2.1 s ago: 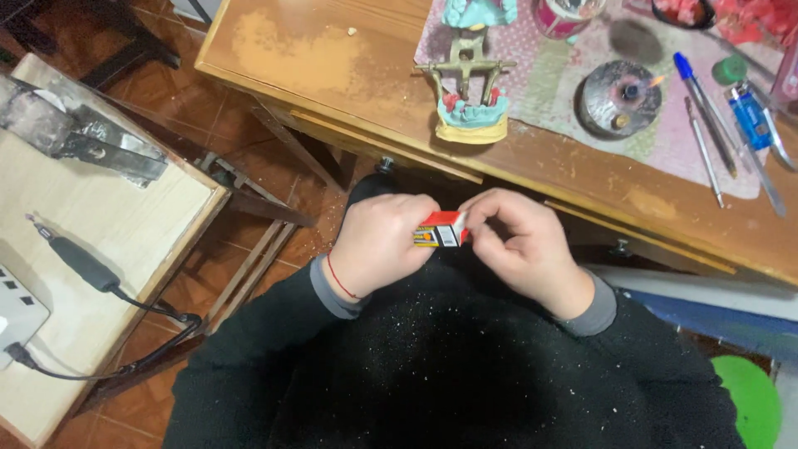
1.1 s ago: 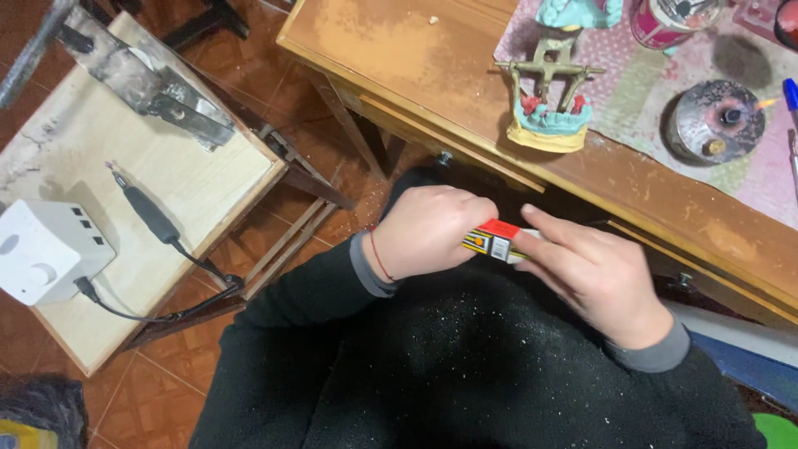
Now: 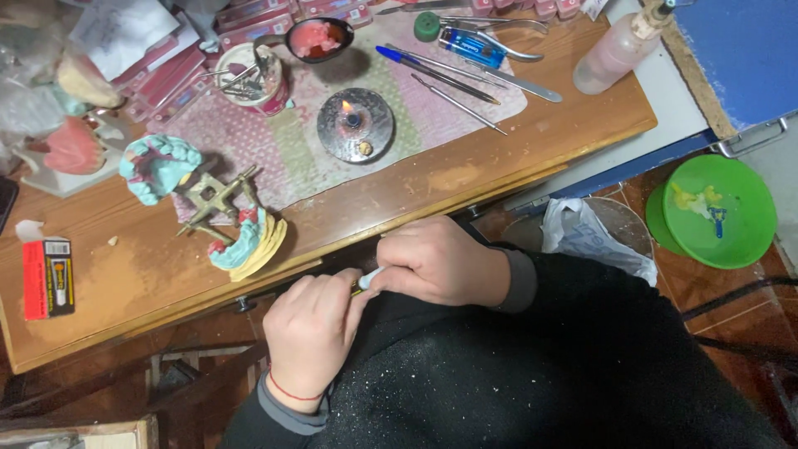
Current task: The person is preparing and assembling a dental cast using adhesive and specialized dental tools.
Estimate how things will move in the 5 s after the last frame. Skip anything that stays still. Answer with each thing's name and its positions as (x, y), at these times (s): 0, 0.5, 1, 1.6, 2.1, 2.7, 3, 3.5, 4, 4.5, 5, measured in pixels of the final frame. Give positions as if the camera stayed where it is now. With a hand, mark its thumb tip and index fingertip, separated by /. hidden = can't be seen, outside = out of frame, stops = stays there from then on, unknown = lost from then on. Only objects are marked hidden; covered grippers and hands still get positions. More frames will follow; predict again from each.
yellow and black glue tube: (355, 288) (372, 254) (370, 247) (354, 242) (317, 278) hidden hidden hidden (372, 356) (343, 359) (309, 362)
white pointed glue nozzle: (370, 277) (387, 242) (378, 234) (367, 223) (330, 258) (326, 270) (322, 269) (330, 272) (394, 355) (321, 334) (290, 376)
metal cutting pliers: (505, 40) (505, 40) (483, 35) (551, 66) (405, 252) (389, 263) (377, 266) (376, 266) (391, 337) (494, 57) (408, 156)
left hand: (377, 291)/(357, 280) (391, 264)/(389, 259) (374, 250)/(378, 246) (365, 250)/(354, 237) (333, 282)/(308, 268) (332, 291)/(310, 283) (331, 274)/(303, 291) (342, 274)/(309, 294) (396, 382)/(388, 372) (323, 343)/(338, 339) (310, 383)/(292, 365)
right hand: (376, 284)/(394, 272) (430, 198)/(418, 191) (516, 49)/(508, 43) (526, 116)/(504, 128) (423, 280)/(364, 259) (413, 280)/(378, 278) (408, 281)/(378, 279) (412, 267)/(391, 269) (419, 295)/(407, 289) (505, 83)/(525, 78) (402, 232)/(387, 220)

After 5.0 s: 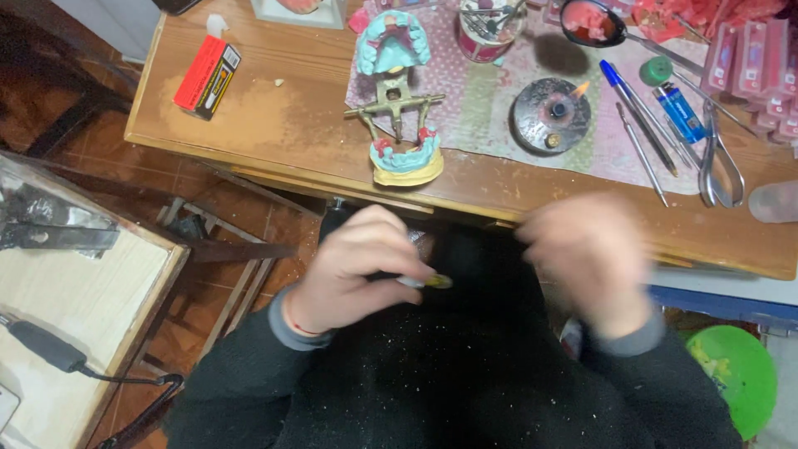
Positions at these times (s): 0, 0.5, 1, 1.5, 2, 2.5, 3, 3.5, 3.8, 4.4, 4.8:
yellow and black glue tube: (434, 281) (398, 314) (363, 265) (351, 258) (373, 261) (387, 232) (423, 231) (463, 236) (533, 205) (563, 209) (541, 223)
white pointed glue nozzle: (410, 281) (368, 271) (328, 261) hidden hidden hidden hidden hidden hidden hidden hidden
left hand: (418, 298)/(423, 273) (360, 315)/(357, 302) (335, 271)/(325, 263) (336, 250)/(317, 258) (346, 266)/(334, 255) (376, 209)/(361, 241) (404, 230)/(399, 209) (380, 172)/(362, 171) (303, 102)/(307, 103) (476, 89)/(481, 82) (481, 91)/(491, 71)
right hand: (565, 229)/(560, 210) (409, 321)/(403, 337) (369, 271)/(364, 246) (351, 273)/(350, 250) (375, 276)/(362, 275) (397, 230)/(385, 216) (404, 237)/(413, 221) (441, 245)/(444, 226) (515, 206)/(515, 198) (553, 212)/(543, 202) (529, 220)/(526, 212)

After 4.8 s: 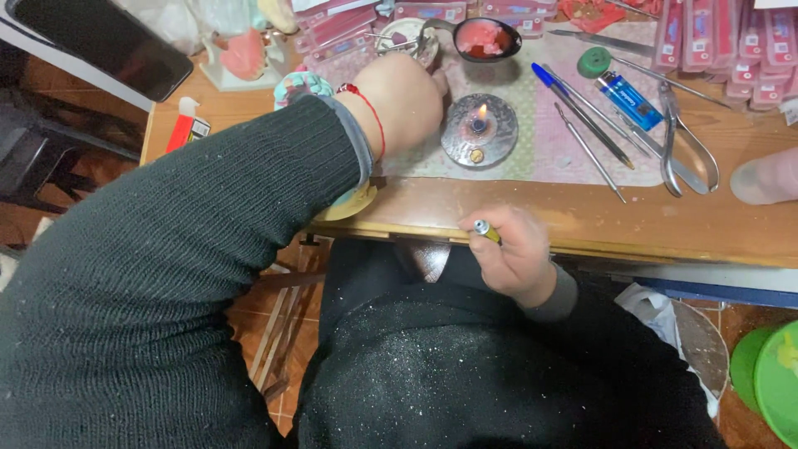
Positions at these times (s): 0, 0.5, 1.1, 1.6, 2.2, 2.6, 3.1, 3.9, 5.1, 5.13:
yellow and black glue tube: (487, 231) (488, 230) (493, 219) (489, 221) (492, 198) (409, 240) (388, 249) (432, 233) (208, 167) (208, 167)
small teal plaster tooth: hidden hidden (422, 126) (406, 145) (377, 177) (356, 215) (359, 219) (345, 226) (154, 281) (154, 281)
left hand: (416, 111)/(425, 89) (415, 107)/(425, 92) (415, 112)/(416, 105) (414, 112)/(413, 114) (362, 182)/(375, 169) (341, 222)/(352, 208) (342, 226)/(354, 213) (327, 232)/(339, 220) (144, 288)/(155, 275) (143, 288)/(155, 275)
right hand: (474, 230)/(471, 222) (473, 232)/(470, 221) (477, 222)/(474, 212) (475, 221)/(473, 212) (481, 212)/(503, 187) (396, 273)/(417, 220) (349, 276)/(385, 217) (409, 277)/(447, 213) (203, 185)/(218, 182) (202, 185)/(218, 182)

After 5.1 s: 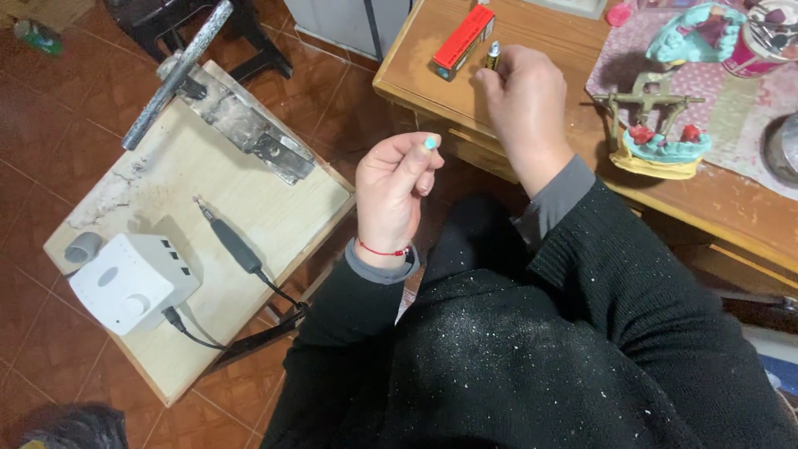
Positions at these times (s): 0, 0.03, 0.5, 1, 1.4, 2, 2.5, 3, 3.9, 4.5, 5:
small teal plaster tooth: (430, 143) (431, 144) (499, 149) (660, 158) outside outside outside outside outside outside outside
articulator with teal dental casts: (653, 99) (653, 99) (653, 99) (653, 99) (653, 99) (674, 97) (694, 208) (708, 226) (715, 235) (722, 238) (740, 233)
left hand: (422, 146)/(431, 139) (423, 146)/(432, 139) (490, 156)/(490, 146) (604, 163)/(609, 152) (644, 92)/(648, 27) (693, 70)/(704, 19) (763, 167)/(758, 132) (755, 173)/(759, 142) (755, 178)/(758, 154) (763, 174)/(766, 153) (760, 185)/outside
right hand: (482, 73)/(502, 77) (482, 73)/(502, 76) (516, 149)/(520, 139) (625, 165)/(636, 155) outside outside outside outside outside outside outside

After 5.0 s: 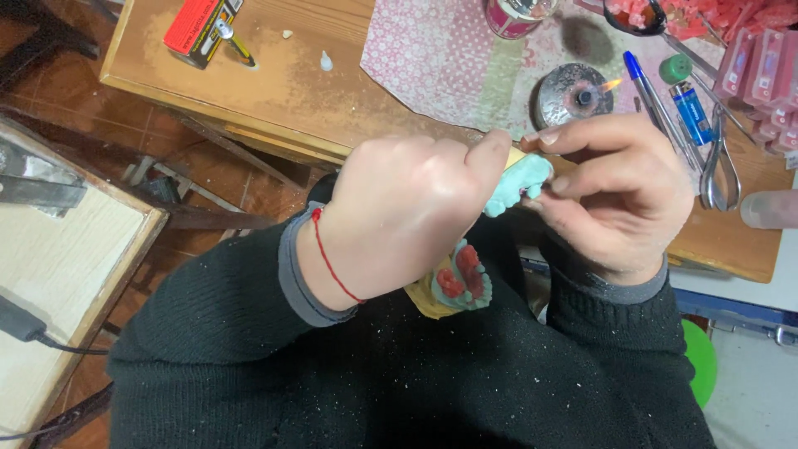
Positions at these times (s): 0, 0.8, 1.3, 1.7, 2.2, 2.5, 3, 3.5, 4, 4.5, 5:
small teal plaster tooth: (534, 192) (527, 203) (523, 196) (515, 190) hidden hidden hidden (510, 129) (492, 139) (484, 156) (479, 196)
articulator with teal dental casts: (471, 237) (473, 237) (467, 243) (458, 246) (443, 252) (437, 246) (432, 225) (419, 219) (390, 237) (387, 252) (444, 226)
left hand: (472, 190)/(493, 135) (472, 196)/(497, 132) (458, 198)/(488, 134) (469, 201)/(485, 149) (473, 209)/(483, 175) (475, 210)/(468, 180) (472, 194)/(486, 171) (454, 175)/(459, 165) (429, 185)/(458, 159) (431, 216)/(468, 169) (438, 189)/(491, 113)
right hand: (533, 191)/(569, 178) (522, 205)/(543, 199) (528, 199)/(558, 177) (519, 195)/(533, 175) (509, 186)/(517, 171) (504, 179)/(511, 157) (523, 177)/(541, 94) (559, 139)/(560, 161) (518, 155)/(520, 139) (509, 160)/(505, 153) (486, 214)/(546, 171)

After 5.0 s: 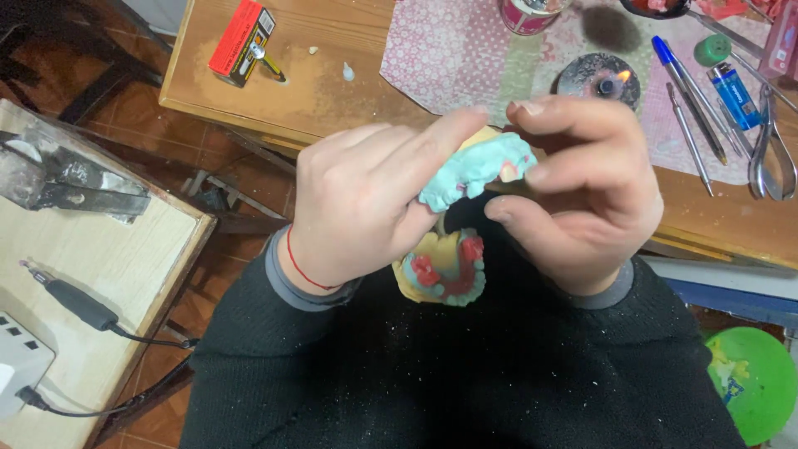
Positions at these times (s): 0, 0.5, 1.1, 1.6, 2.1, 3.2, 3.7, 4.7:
small teal plaster tooth: (475, 188) (491, 199) (496, 205) (495, 203) (494, 205) (491, 196) (490, 185) hidden
articulator with teal dental casts: (451, 222) (458, 216) (461, 219) (457, 218) (450, 226) (446, 225) (445, 229) (282, 177)
left hand: (438, 184)/(478, 108) (438, 186)/(475, 116) (447, 193)/(479, 125) (437, 187)/(482, 120) (439, 193)/(480, 122) (432, 189)/(462, 132) (435, 184)/(457, 124) (264, 152)/(201, 97)
right hand: (486, 206)/(542, 161) (471, 201)/(511, 196) (477, 201)/(520, 201) (484, 199)/(519, 197) (484, 206)/(521, 171) (481, 194)/(498, 166) (483, 187)/(498, 149) (375, 198)/(382, 115)

